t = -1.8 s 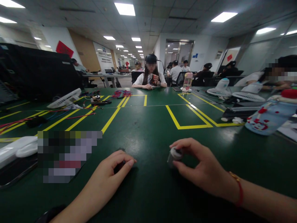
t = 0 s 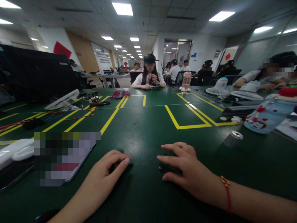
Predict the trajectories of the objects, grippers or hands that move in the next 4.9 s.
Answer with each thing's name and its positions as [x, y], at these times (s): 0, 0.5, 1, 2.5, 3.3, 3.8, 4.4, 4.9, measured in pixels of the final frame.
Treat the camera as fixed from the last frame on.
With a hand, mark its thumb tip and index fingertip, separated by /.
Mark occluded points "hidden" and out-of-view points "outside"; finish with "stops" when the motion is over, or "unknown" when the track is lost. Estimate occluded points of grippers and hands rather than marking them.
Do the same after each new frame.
small silver cylindrical motor: [233, 139] [233, 139] [233, 139] [171, 159] [230, 140] [230, 140] [230, 140] [169, 162]
tiny dark metal gear: [160, 168] hidden hidden [162, 165] [161, 169] [235, 127] hidden hidden
left hand: [130, 159]/[133, 161] [132, 162]/[135, 164] [131, 163]/[135, 164] [159, 166]/[163, 164] [133, 159]/[136, 164] [134, 160]/[137, 166] stops
right hand: [169, 174]/[163, 159] [236, 133]/[237, 133] unknown

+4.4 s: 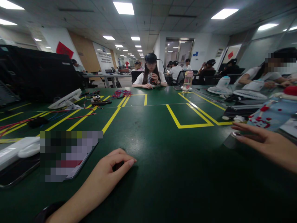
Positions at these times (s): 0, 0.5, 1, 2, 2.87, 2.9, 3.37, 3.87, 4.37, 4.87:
small silver cylindrical motor: [232, 139] [171, 160] [167, 161] [238, 140] [237, 140] [237, 140] [237, 140] [232, 138] [166, 161] [168, 161]
tiny dark metal gear: hidden hidden [169, 155] [163, 168] [240, 132] [240, 132] [241, 132] [210, 143] [166, 158] [168, 155]
left hand: [135, 160]/[139, 166] [136, 159]/[138, 166] [166, 155]/[170, 154] [127, 155]/[130, 154] [131, 157]/[134, 156] [131, 157]/[134, 156] [130, 159]/[134, 157] [132, 159]/[135, 159] [133, 159]/[136, 157] [165, 155]/[171, 155]
right hand: [237, 136]/[234, 128] [176, 167]/[168, 145] [167, 175]/[165, 145] [230, 142]/[237, 129] [244, 132]/[244, 135] [244, 132]/[245, 135] [244, 127]/[246, 130] [220, 203]/[213, 184] [171, 174]/[162, 151] [168, 173]/[165, 150]

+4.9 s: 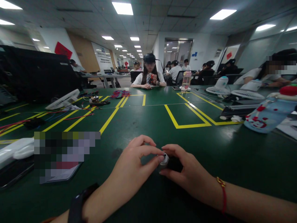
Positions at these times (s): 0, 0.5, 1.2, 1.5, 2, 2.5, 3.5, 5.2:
small silver cylindrical motor: [164, 161] [168, 161] [223, 145] [236, 141] [236, 141] [236, 141] [163, 161] [235, 141]
tiny dark metal gear: [164, 155] [161, 166] [160, 167] [189, 155] [241, 133] [220, 139] [163, 155] hidden
left hand: [161, 155]/[167, 156] [159, 166]/[163, 166] [130, 154]/[131, 151] [128, 154]/[129, 149] [128, 154]/[130, 149] [127, 154]/[130, 149] [160, 153]/[164, 155] [126, 157]/[129, 158]
right hand: [164, 174]/[161, 150] [170, 175]/[164, 153] [209, 148]/[214, 130] [165, 169]/[160, 162] [242, 131]/[244, 134] [242, 141]/[243, 133] [164, 173]/[161, 145] [227, 134]/[227, 131]

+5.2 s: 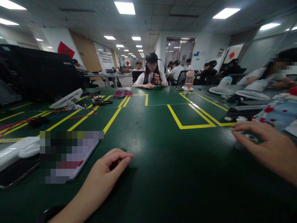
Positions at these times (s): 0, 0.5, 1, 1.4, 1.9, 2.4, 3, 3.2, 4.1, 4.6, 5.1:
small silver cylindrical motor: [244, 142] [244, 142] [244, 142] [179, 158] [170, 162] [180, 157] [254, 143] [254, 143] [254, 143] [254, 143] [231, 141]
tiny dark metal gear: hidden hidden hidden hidden [170, 157] [167, 162] [164, 167] [164, 167] hidden hidden hidden
left hand: [131, 157]/[134, 159] [132, 158]/[134, 159] [132, 159]/[135, 160] [132, 158]/[137, 160] [167, 155]/[172, 155] [163, 165]/[167, 160] [131, 158]/[133, 156] [131, 157]/[132, 156] [131, 158]/[133, 158] [131, 159]/[134, 159] [132, 159]/[135, 162]

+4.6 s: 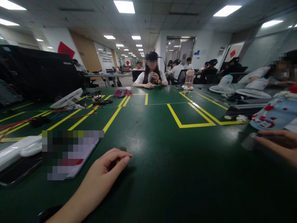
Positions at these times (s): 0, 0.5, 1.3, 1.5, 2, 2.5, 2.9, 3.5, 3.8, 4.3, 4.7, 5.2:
small silver cylindrical motor: [250, 141] [229, 140] [171, 162] [176, 162] [221, 138] [250, 139] [250, 139] [250, 139] [250, 139] [243, 137] [166, 162] [169, 161]
tiny dark metal gear: hidden hidden [169, 149] [165, 162] [166, 167] [166, 167] [206, 151] [254, 132] [255, 131] [232, 136] [209, 141] [169, 150]
left hand: [130, 157]/[133, 158] [131, 157]/[134, 160] [168, 151]/[170, 150] [163, 162]/[168, 159] [140, 158]/[145, 153] [132, 153]/[134, 157] [131, 154]/[134, 158] [132, 156]/[135, 161] [132, 155]/[135, 161] [133, 156]/[136, 163] [133, 156]/[135, 162] [165, 150]/[168, 153]

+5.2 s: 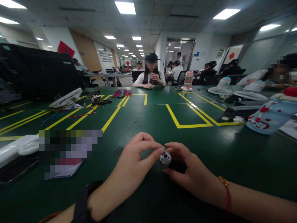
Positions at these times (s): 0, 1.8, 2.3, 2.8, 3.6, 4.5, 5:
small silver cylindrical motor: [165, 160] [240, 139] [240, 139] [243, 139] [165, 162] [175, 160] [244, 140]
tiny dark metal gear: [165, 149] hidden hidden hidden [165, 158] [163, 165] [163, 168]
left hand: [161, 150]/[165, 152] [130, 156]/[131, 162] [129, 156]/[130, 161] [129, 157]/[131, 162] [157, 161]/[162, 156] [160, 166]/[164, 162] [125, 154]/[129, 154]

